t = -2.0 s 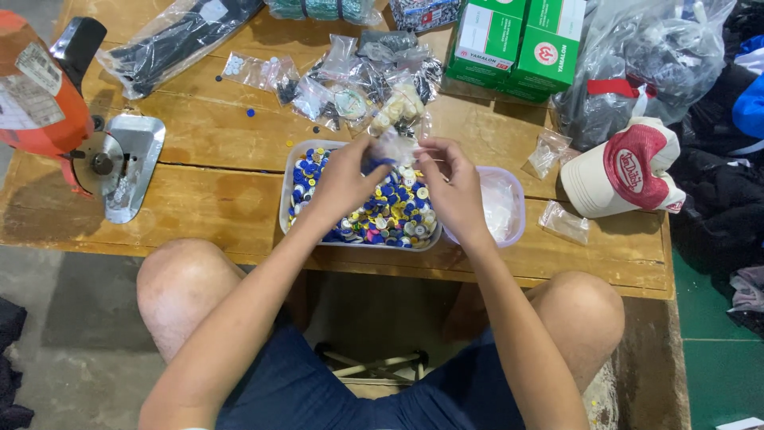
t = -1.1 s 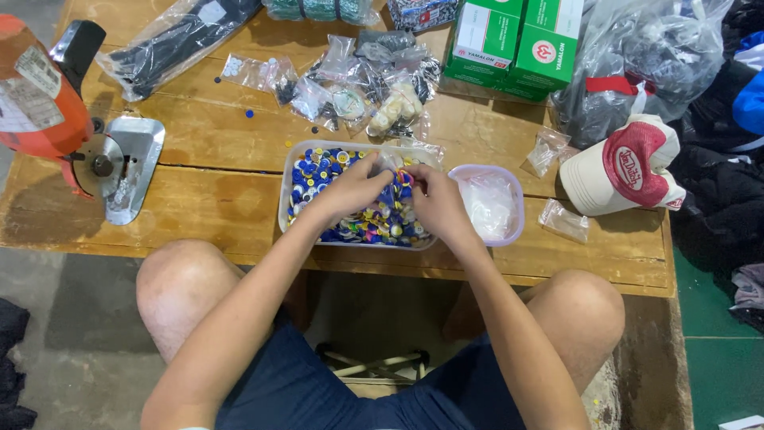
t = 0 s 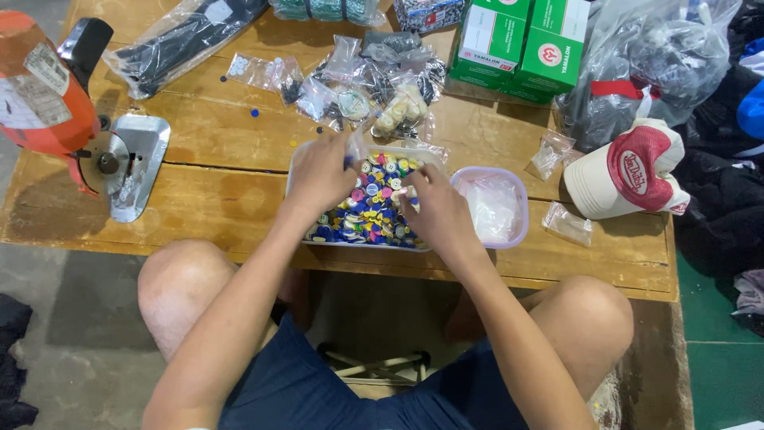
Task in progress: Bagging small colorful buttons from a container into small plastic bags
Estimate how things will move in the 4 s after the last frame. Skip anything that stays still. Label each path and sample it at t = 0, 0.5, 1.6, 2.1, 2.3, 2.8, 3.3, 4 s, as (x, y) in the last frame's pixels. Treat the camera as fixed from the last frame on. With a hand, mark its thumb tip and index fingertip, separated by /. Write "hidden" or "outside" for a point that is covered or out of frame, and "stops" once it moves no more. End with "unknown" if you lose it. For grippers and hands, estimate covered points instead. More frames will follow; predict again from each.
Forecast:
small clear plastic bag with blue buttons: (355, 148) (341, 155) (395, 173) (408, 194) (406, 184) (408, 182) (401, 177) (408, 183)
rectangular container of colorful buttons: (368, 198) (376, 199) (402, 210) stops
left hand: (364, 167)/(349, 155) (339, 172)/(331, 171) (421, 180)/(404, 180) (415, 209)/(414, 191) (418, 199)/(422, 178) (427, 207)/(420, 175) (416, 196)/(408, 160) (424, 208)/(418, 170)
right hand: (407, 201)/(404, 187) (415, 253)/(420, 249) (430, 229)/(429, 218) (423, 216)/(417, 206) (432, 192)/(432, 177) (442, 180)/(440, 163) (441, 186)/(435, 171) (429, 180)/(432, 167)

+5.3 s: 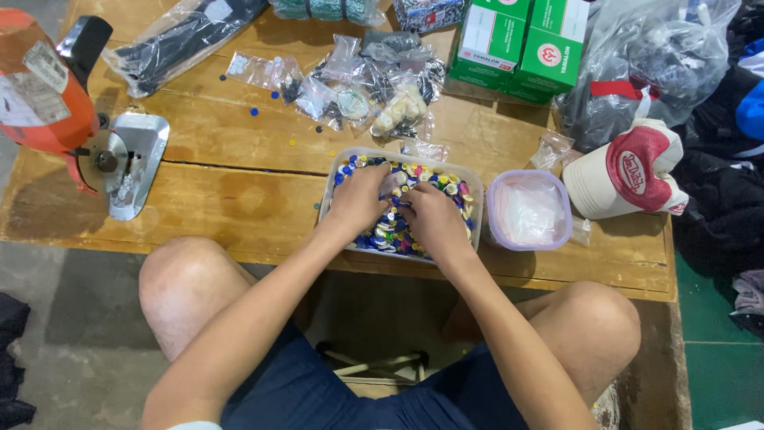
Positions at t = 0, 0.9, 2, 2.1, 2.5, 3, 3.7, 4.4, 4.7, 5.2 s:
small clear plastic bag with blue buttons: (389, 183) (389, 179) (400, 169) (402, 172) (405, 176) (389, 164) (396, 172) (395, 173) (391, 169) (398, 172)
blue button: hidden (425, 190) (428, 163) (427, 164) hidden hidden hidden hidden hidden hidden
left hand: (388, 204)/(389, 174) (397, 192)/(395, 177) (418, 163)/(425, 167) (424, 174)/(427, 171) (424, 190)/(426, 170) (406, 167)/(401, 166) (418, 185)/(413, 169) (413, 182)/(418, 166) (409, 176)/(414, 168) (417, 188)/(414, 170)
right hand: (405, 211)/(403, 202) (424, 195)/(421, 184) (434, 162)/(434, 154) (434, 162)/(433, 154) (425, 168)/(413, 161) (413, 217)/(410, 202) (421, 178)/(421, 167) (420, 176)/(418, 163) (422, 176)/(420, 164) (432, 171)/(432, 157)

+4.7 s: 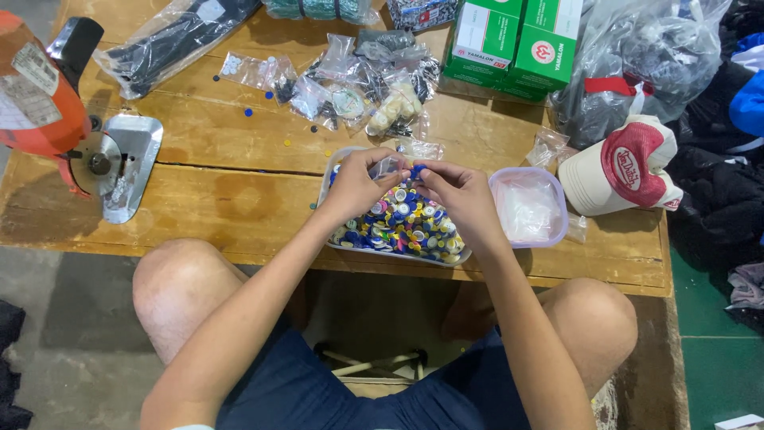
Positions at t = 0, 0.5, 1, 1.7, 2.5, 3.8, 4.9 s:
small clear plastic bag with blue buttons: (386, 167) (393, 171) (393, 179) (376, 156) (382, 175) (396, 183) (404, 181)
left hand: (404, 174)/(409, 166) (412, 187)/(409, 168) (415, 196)/(410, 177) (388, 150)/(384, 147) (398, 183)/(396, 174) (417, 196)/(416, 171) (422, 200)/(423, 164)
right hand: (417, 174)/(415, 162) (426, 169)/(427, 155) (415, 180)/(398, 169) (425, 198)/(415, 191) (408, 199)/(401, 190) (408, 180)/(402, 171) (421, 172)/(414, 160)

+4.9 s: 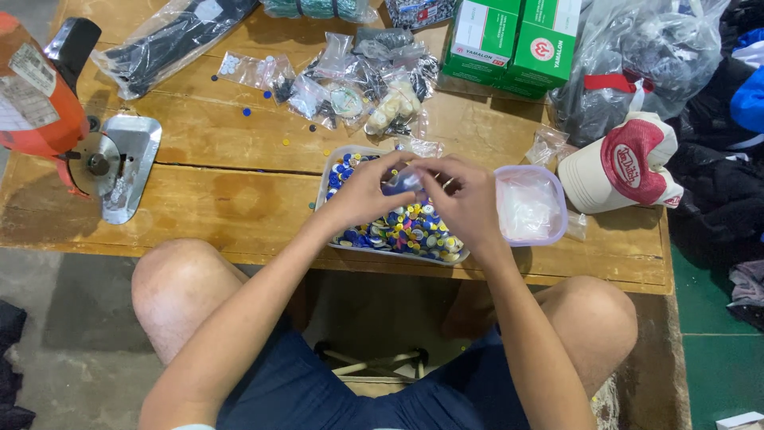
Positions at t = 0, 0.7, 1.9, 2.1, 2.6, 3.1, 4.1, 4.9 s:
small clear plastic bag with blue buttons: (402, 180) (379, 128) (362, 139) (371, 161) (395, 184) (386, 175) (410, 190) (397, 177)
left hand: (420, 200)/(421, 163) (391, 152)/(385, 136) (389, 150)/(371, 145) (394, 176)/(379, 177) (405, 202)/(404, 194) (403, 195)/(398, 189) (413, 205)/(415, 189) (415, 192)/(410, 187)
right hand: (419, 171)/(411, 159) (418, 197)/(415, 184) (371, 222)/(366, 212) (398, 220)/(388, 209) (412, 217)/(404, 197) (415, 197)/(410, 179) (434, 193)/(421, 180) (429, 193)/(420, 180)

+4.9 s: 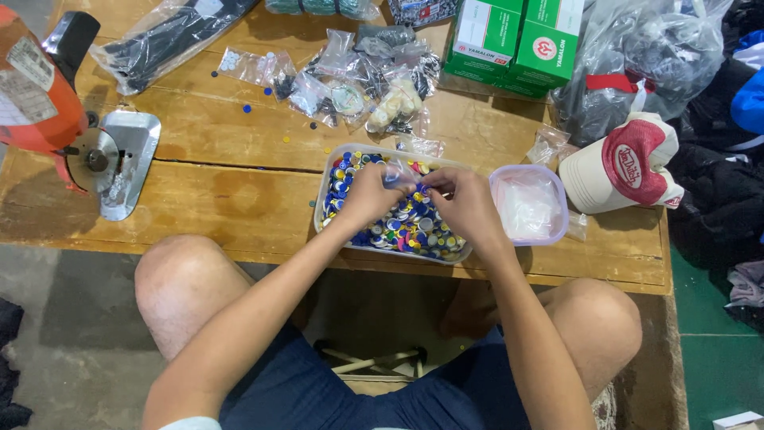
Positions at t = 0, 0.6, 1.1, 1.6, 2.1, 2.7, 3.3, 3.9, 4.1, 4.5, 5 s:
small clear plastic bag with blue buttons: (399, 176) (393, 168) (398, 172) (398, 173) (390, 153) (404, 181) (403, 184) (405, 185) (404, 184) (406, 178) (405, 172)
blue button: hidden (415, 179) (419, 174) (422, 170) (426, 166) (421, 171) hidden hidden hidden hidden hidden
left hand: (416, 190)/(412, 185) (420, 186)/(414, 173) (419, 185)/(417, 173) (416, 178)/(424, 168) (414, 155)/(408, 119) (418, 198)/(402, 183) (407, 200)/(394, 187) (409, 203)/(401, 188) (409, 202)/(399, 189) (422, 195)/(419, 186) (411, 191)/(422, 162)
right hand: (430, 191)/(422, 179) (418, 183)/(415, 167) (419, 181)/(417, 167) (414, 178)/(410, 170) (433, 167)/(428, 153) (439, 183)/(422, 159) (421, 179)/(407, 161) (427, 184)/(405, 158) (417, 184)/(397, 164) (426, 182)/(414, 178) (423, 178)/(420, 177)

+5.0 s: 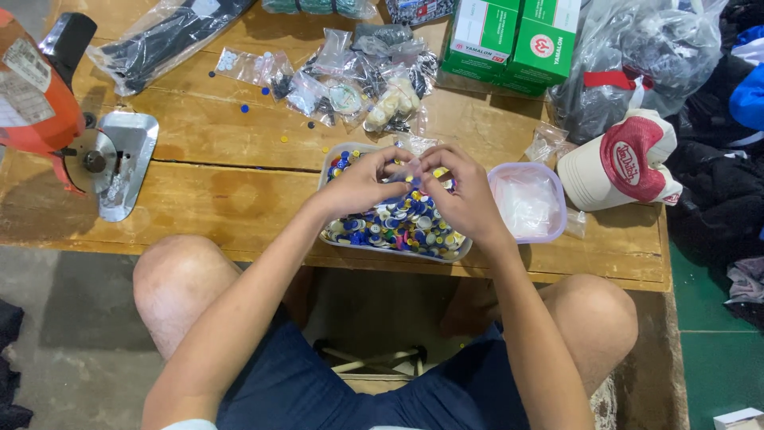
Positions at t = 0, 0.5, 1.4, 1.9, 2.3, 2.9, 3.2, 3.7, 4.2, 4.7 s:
small clear plastic bag with blue buttons: (402, 171) (398, 173) (371, 140) (357, 137) (387, 176) (391, 196) (389, 190) (387, 180) (396, 205) (401, 203)
blue button: hidden hidden hidden hidden hidden hidden hidden (408, 179) (414, 185) (420, 191)
left hand: (409, 189)/(420, 160) (402, 186)/(414, 170) (377, 120)/(396, 123) (363, 111)/(374, 107) (402, 187)/(402, 172) (395, 204)/(400, 193) (394, 194)/(397, 189) (398, 188)/(402, 183) (399, 207)/(405, 203) (400, 206)/(409, 197)
right hand: (421, 176)/(417, 175) (407, 184)/(409, 174) (413, 214)/(408, 204) (419, 212)/(416, 200) (421, 201)/(414, 195) (428, 194)/(416, 186) (422, 191)/(412, 186) (417, 193)/(409, 176) (425, 191)/(418, 177) (426, 195)/(419, 182)

